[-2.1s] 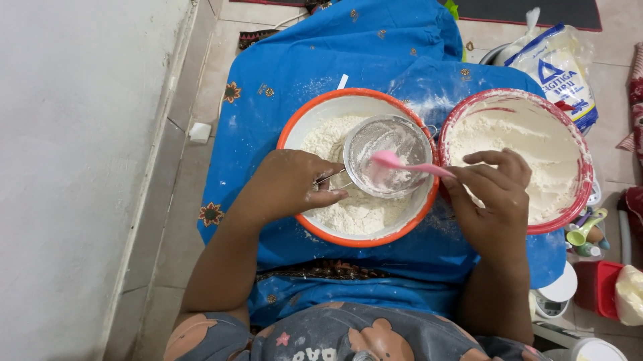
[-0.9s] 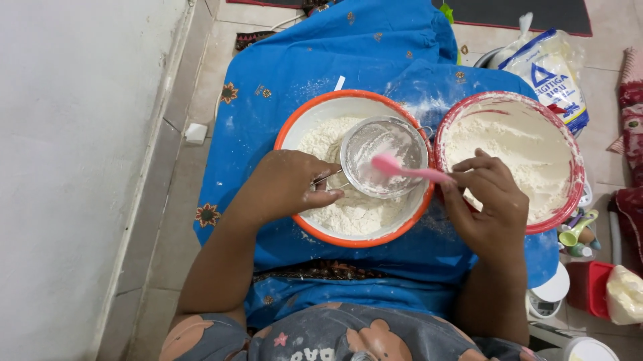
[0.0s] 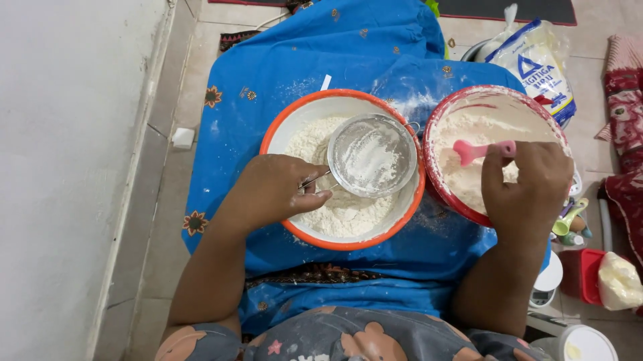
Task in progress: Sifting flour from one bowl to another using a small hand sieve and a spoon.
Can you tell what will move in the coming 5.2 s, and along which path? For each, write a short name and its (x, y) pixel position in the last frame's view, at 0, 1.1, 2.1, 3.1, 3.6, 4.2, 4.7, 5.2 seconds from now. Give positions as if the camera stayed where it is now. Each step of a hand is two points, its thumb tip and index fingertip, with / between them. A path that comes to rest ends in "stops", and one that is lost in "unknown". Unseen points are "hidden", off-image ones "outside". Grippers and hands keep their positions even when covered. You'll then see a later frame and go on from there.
pink plastic spoon: (482, 150) (477, 160) (475, 166) (493, 154) (457, 148) (392, 161) (393, 164) (398, 177)
right hand: (498, 148)/(502, 155) (493, 159)/(492, 156) (494, 158)/(488, 153) (541, 146)/(534, 141) (501, 150)/(496, 140) (419, 171)/(418, 160) (415, 171)/(414, 163) (435, 184)/(434, 173)

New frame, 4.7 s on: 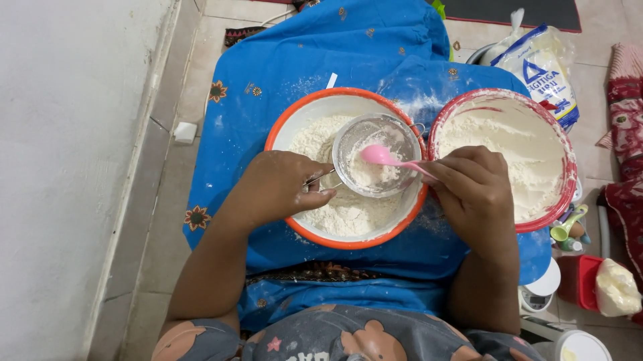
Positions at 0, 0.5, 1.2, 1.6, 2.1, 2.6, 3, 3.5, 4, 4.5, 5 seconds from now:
pink plastic spoon: (398, 163) (403, 177) (393, 161) (387, 156) (404, 177) (387, 183) (401, 163) (384, 172) (389, 158) (405, 175) (389, 183)
right hand: (420, 172)/(419, 164) (439, 185)/(438, 174) (421, 176)/(420, 164) (413, 176)/(412, 169) (441, 176)/(438, 170) (409, 190)/(410, 180) (419, 177)/(421, 168) (407, 187)/(406, 177) (418, 179)/(409, 165) (439, 181)/(429, 172) (411, 192)/(409, 181)

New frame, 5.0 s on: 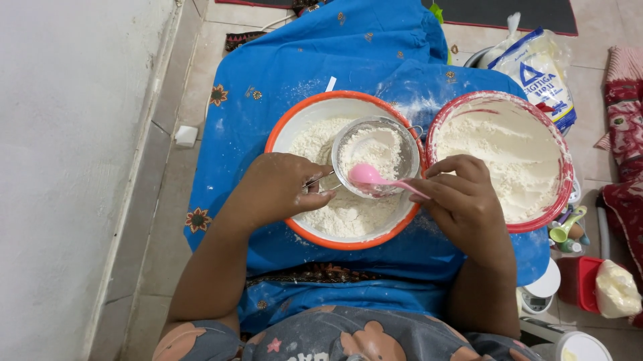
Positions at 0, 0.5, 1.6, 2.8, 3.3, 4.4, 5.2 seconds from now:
small metal hand sieve: (376, 157) (375, 158) (376, 156) (375, 157) (371, 136) stops
pink plastic spoon: (388, 183) (392, 169) (424, 170) (394, 175) (385, 208) hidden (385, 194)
left hand: (325, 189)/(325, 175) (326, 190)/(325, 177) (330, 195)/(325, 168) (324, 189)/(326, 174) (325, 186)/(324, 158) (330, 179)/(326, 161) (330, 176)/(324, 161)
right hand: (410, 191)/(408, 181) (411, 183)/(410, 171) (451, 179)/(452, 170) (426, 180)/(413, 171) (405, 224)/(404, 212) (386, 175)/(390, 178) (387, 207)/(393, 205)

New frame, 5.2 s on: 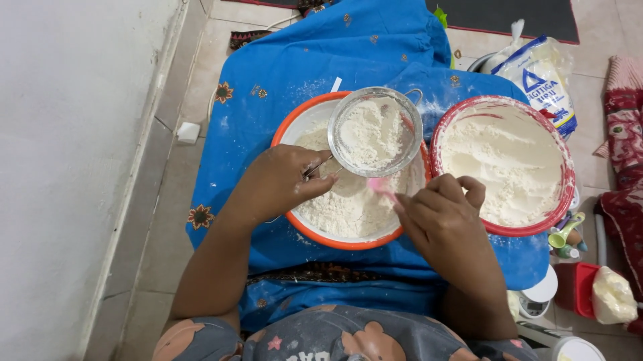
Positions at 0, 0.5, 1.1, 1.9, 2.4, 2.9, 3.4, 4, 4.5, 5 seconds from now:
small metal hand sieve: (375, 132) (374, 132) (374, 131) (371, 139) (374, 147) stops
pink plastic spoon: (388, 194) (395, 195) (411, 178) (404, 206) (405, 155) (394, 153) (381, 157) (391, 160) (402, 140) (406, 144)
left hand: (333, 175)/(327, 160) (330, 182)/(326, 158) (330, 181)/(322, 169) (327, 183)/(326, 159) (330, 188)/(327, 160) (331, 185)/(330, 169) stops
right hand: (390, 207)/(396, 205) (407, 217)/(412, 211) (411, 184)/(419, 191) (441, 231)/(429, 219) (426, 176)/(431, 163) (415, 161)/(413, 152) (409, 164)/(403, 156) (413, 163)/(412, 158) (422, 157)/(421, 150) (421, 161)/(425, 157)

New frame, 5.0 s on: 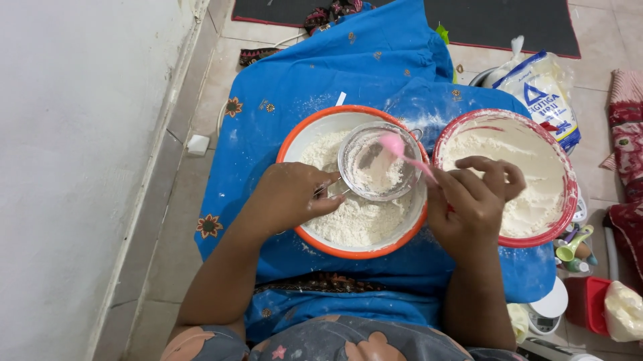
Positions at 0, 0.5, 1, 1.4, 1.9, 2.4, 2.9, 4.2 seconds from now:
pink plastic spoon: (407, 158) (416, 157) (408, 183) (391, 187) (405, 188) (386, 175) (381, 184) (384, 186)
right hand: (422, 175)/(426, 171) (435, 173)/(442, 167) (434, 183)/(435, 185) (405, 192)/(404, 183) (427, 189)/(417, 186) (405, 189)/(399, 180) (397, 201)/(392, 187) (404, 197)/(398, 184)

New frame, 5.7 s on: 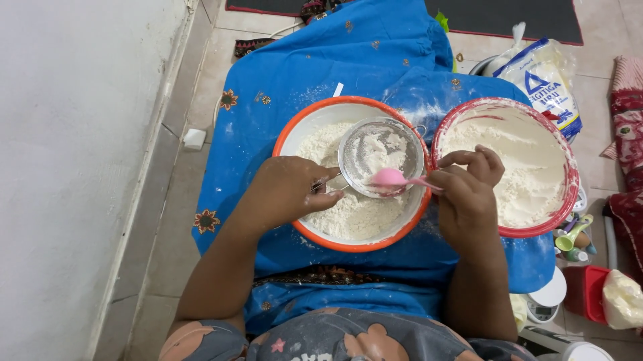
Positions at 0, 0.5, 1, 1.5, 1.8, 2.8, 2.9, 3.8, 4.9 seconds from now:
pink plastic spoon: (406, 182) (393, 151) (393, 164) (390, 161) (390, 161) (392, 169) (392, 168) (390, 162) (427, 140)
right hand: (432, 173)/(420, 180) (417, 167)/(407, 157) (418, 172)/(410, 165) (412, 174)/(408, 165) (410, 176)/(408, 166) (411, 176)/(411, 171) (411, 176)/(411, 170) (411, 177)/(410, 166) (442, 150)/(445, 143)

